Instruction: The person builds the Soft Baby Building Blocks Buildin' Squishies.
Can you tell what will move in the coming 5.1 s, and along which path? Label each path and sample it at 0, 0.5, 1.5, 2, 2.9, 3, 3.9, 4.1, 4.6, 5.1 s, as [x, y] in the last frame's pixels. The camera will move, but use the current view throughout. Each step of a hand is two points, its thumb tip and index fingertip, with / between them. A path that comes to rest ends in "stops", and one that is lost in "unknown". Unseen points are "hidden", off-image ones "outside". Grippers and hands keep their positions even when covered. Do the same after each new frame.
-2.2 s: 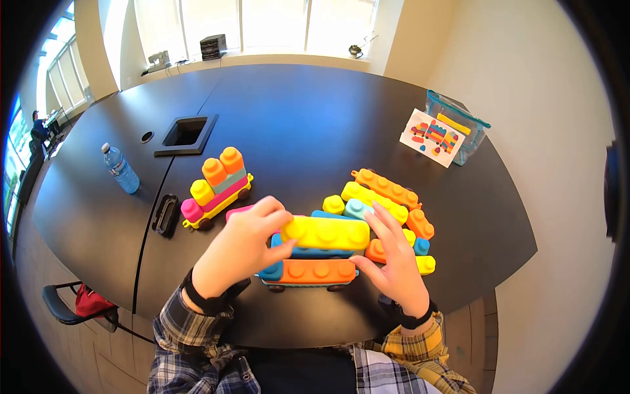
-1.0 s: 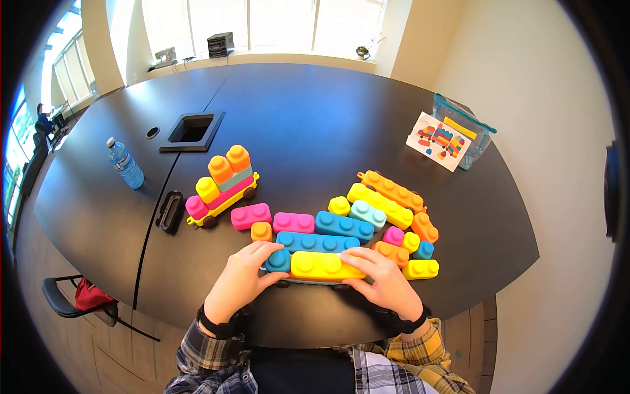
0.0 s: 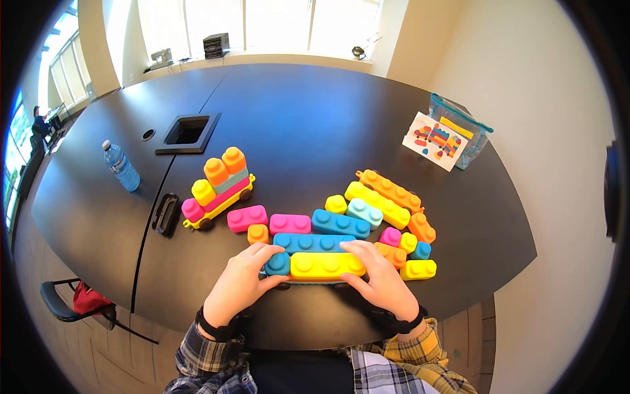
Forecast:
yellow three-stud block: [328, 265] [328, 264] [324, 270] [323, 271] [322, 272] [322, 273] [319, 289] [319, 289] [317, 300] [319, 299]
teal toy wagon with orange and blue blocks: [315, 282] [313, 282] [309, 287] [306, 287] [301, 288] [301, 288] [301, 306] stops
pink two-stud block: [247, 219] [247, 219] [271, 245] [282, 273] [280, 267] [279, 268] [276, 304] [276, 304] [273, 287] [275, 285]
pink two-stud block: [290, 225] [290, 225] [290, 225] [290, 225] [290, 225] [293, 225] [305, 227] [325, 252] [337, 277] [337, 279]
left hand: [286, 276]/[281, 249] [285, 277]/[282, 249] [256, 255]/[267, 222] [279, 281]/[283, 252] [274, 248]/[289, 237] [275, 236]/[287, 231] [289, 238]/[286, 213] [312, 266]/[313, 239] [266, 292]/[262, 259] [267, 290]/[262, 259]

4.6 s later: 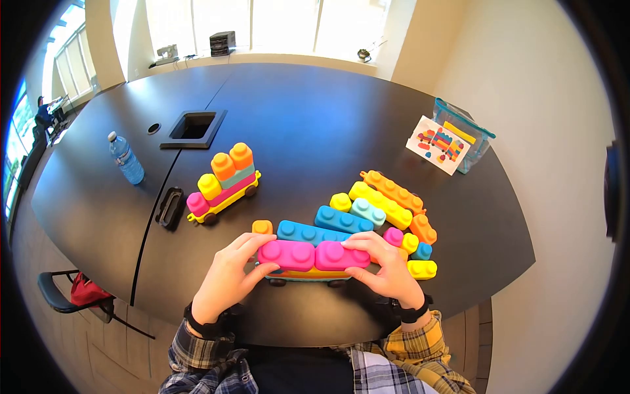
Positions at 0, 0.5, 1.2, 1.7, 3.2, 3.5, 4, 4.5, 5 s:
yellow three-stud block: [325, 274] [326, 274] [324, 274] [327, 276] [325, 281] [326, 284] [326, 288] [328, 299] [329, 309]
teal toy wagon with orange and blue blocks: [310, 279] [310, 278] [311, 279] [313, 281] [312, 287] [311, 289] [311, 293] [313, 303] [314, 312]
pink two-stud block: [286, 255] [287, 255] [288, 254] [293, 257] [293, 277] [291, 281] [292, 285] [293, 297] [294, 306]
pink two-stud block: [343, 255] [342, 256] [343, 257] [348, 259] [343, 277] [343, 280] [343, 285] [346, 295] [347, 307]
blue four-stud block: [315, 233] [315, 233] [318, 235] [346, 210] [322, 256] [323, 259] [322, 263] [326, 275] [326, 284]
orange one-stud block: [262, 228] [262, 228] [262, 228] [262, 228] [262, 228] [262, 228] [259, 242] [273, 275] [277, 274]
left hand: [275, 268]/[273, 234] [276, 266]/[272, 236] [278, 265]/[274, 235] [284, 264]/[279, 236] [265, 253]/[265, 229] [231, 228]/[232, 214] [265, 248]/[264, 231] [272, 283]/[288, 241] [284, 294]/[287, 239]
right hand: [346, 268]/[345, 242] [341, 266]/[339, 245] [357, 242]/[354, 233] [380, 218]/[382, 210] [359, 261]/[361, 239] [361, 263]/[363, 241] [362, 266]/[363, 244] [364, 274]/[366, 252] [363, 283]/[369, 250]

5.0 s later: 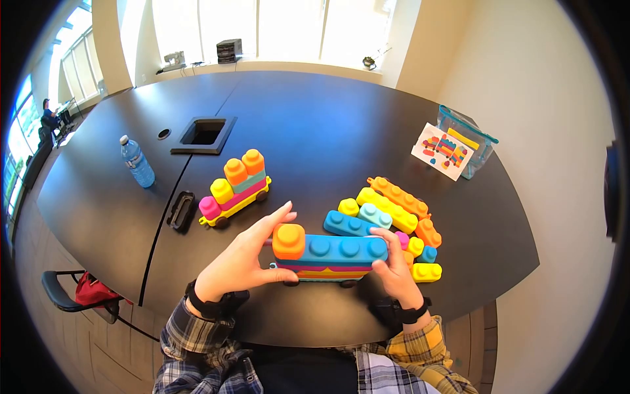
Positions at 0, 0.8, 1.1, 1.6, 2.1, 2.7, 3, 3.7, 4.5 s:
yellow three-stud block: [335, 274] [333, 173] [327, 181] [333, 184] [333, 186] [331, 191] stops
teal toy wagon with orange and blue blocks: [321, 279] [323, 182] [318, 190] [323, 193] [323, 195] [320, 201] stops
pink two-stud block: [303, 268] [308, 163] [304, 170] [310, 174] [306, 175] [303, 180] stops
pink two-stud block: [350, 269] [345, 166] [338, 174] [344, 177] [345, 178] [344, 183] stops
blue four-stud block: [332, 250] [328, 146] [322, 155] [329, 158] [329, 159] stops
orange one-stud block: [288, 241] [291, 130] [290, 140] [298, 143] [298, 145] [294, 149] stops
orange wheeled wagon base: [400, 196] [400, 196] [400, 196] [400, 196] [400, 196] [400, 196] [398, 203] [316, 295] [331, 293]
yellow toy wagon with stacked blocks: [234, 192] [234, 192] [234, 192] [234, 192] [245, 192] [243, 209] stops
left hand: [294, 264]/[297, 211] [293, 157]/[288, 129] [292, 165]/[287, 141] [293, 168]/[287, 146] [255, 186]/[257, 157] [269, 218]/[264, 179] [271, 251]/[263, 210] [299, 303]/[303, 265] [294, 300]/[301, 277]
right hand: [366, 260]/[371, 231] [355, 166]/[361, 144] [346, 173]/[352, 154] [353, 176]/[359, 158] [353, 178]/[359, 160] [398, 200]/[402, 189] [405, 208]/[405, 195] [334, 294]/[326, 273] [357, 290]/[354, 275]

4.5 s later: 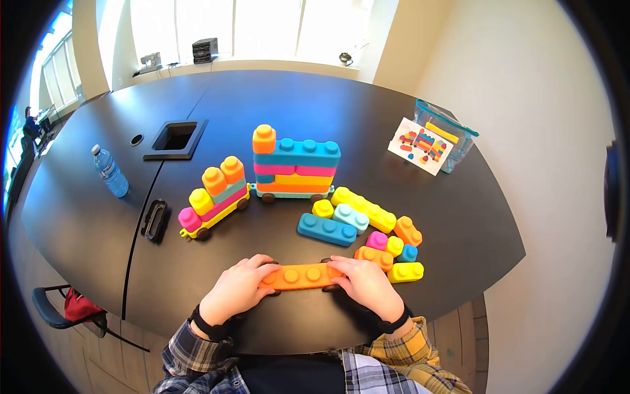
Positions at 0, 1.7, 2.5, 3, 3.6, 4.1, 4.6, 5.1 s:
right hand: [335, 278]/[330, 262] [331, 280]/[332, 265] [330, 282]/[331, 265] [330, 282]/[331, 265] [332, 281]/[332, 264] [337, 280]/[336, 261] [365, 273]/[370, 252] [351, 237]/[355, 224]

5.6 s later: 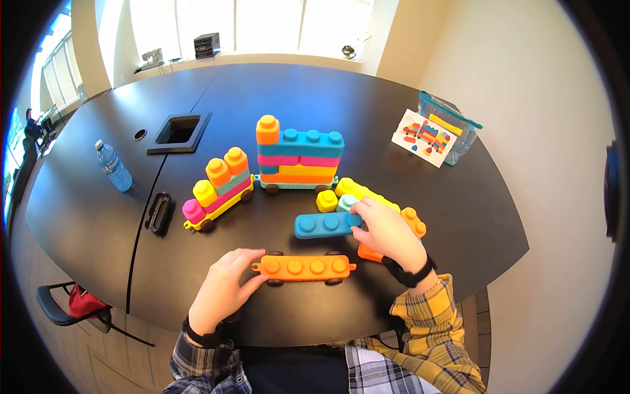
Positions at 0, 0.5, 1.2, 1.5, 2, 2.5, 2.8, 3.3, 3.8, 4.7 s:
orange wheeled wagon base: [305, 268] [299, 278] [297, 280] [305, 277] [304, 280] [304, 279] [304, 279] [303, 280] [303, 281] [308, 283]
blue three-stud block: [327, 226] [296, 261] [293, 266] [295, 265] [294, 266] [294, 266] [294, 266] [293, 265] [293, 267] [298, 269]
yellow one-stud block: [327, 201] [327, 201] [327, 201] [326, 202] [333, 204] [341, 265] [340, 265] [339, 265] [340, 265] [345, 266]
right hand: [351, 228]/[353, 213] [320, 266]/[322, 250] [319, 271]/[320, 256] [335, 204]/[337, 198] [339, 204]/[340, 194] [345, 269]/[351, 255] [341, 272]/[346, 256] [341, 271]/[343, 254] [341, 272]/[343, 254] [417, 233]/[423, 224]

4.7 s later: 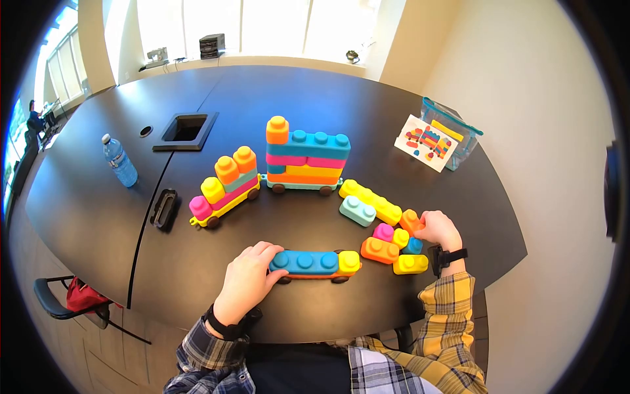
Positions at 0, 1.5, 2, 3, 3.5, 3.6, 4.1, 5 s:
blue three-stud block: [304, 262] [324, 267] [323, 264] [307, 272] stops
orange two-stud block: [411, 223] [297, 259] [294, 258] stops
orange two-stud block: [380, 250] hidden [382, 250] [343, 258] stops
right hand: [417, 232]/[423, 224] [340, 256]/[343, 224] [392, 253]/[399, 243] [342, 262]/[342, 242] [339, 258]/[340, 245] [339, 259]/[340, 245] [338, 264]/[332, 240] [421, 269]/[429, 260]

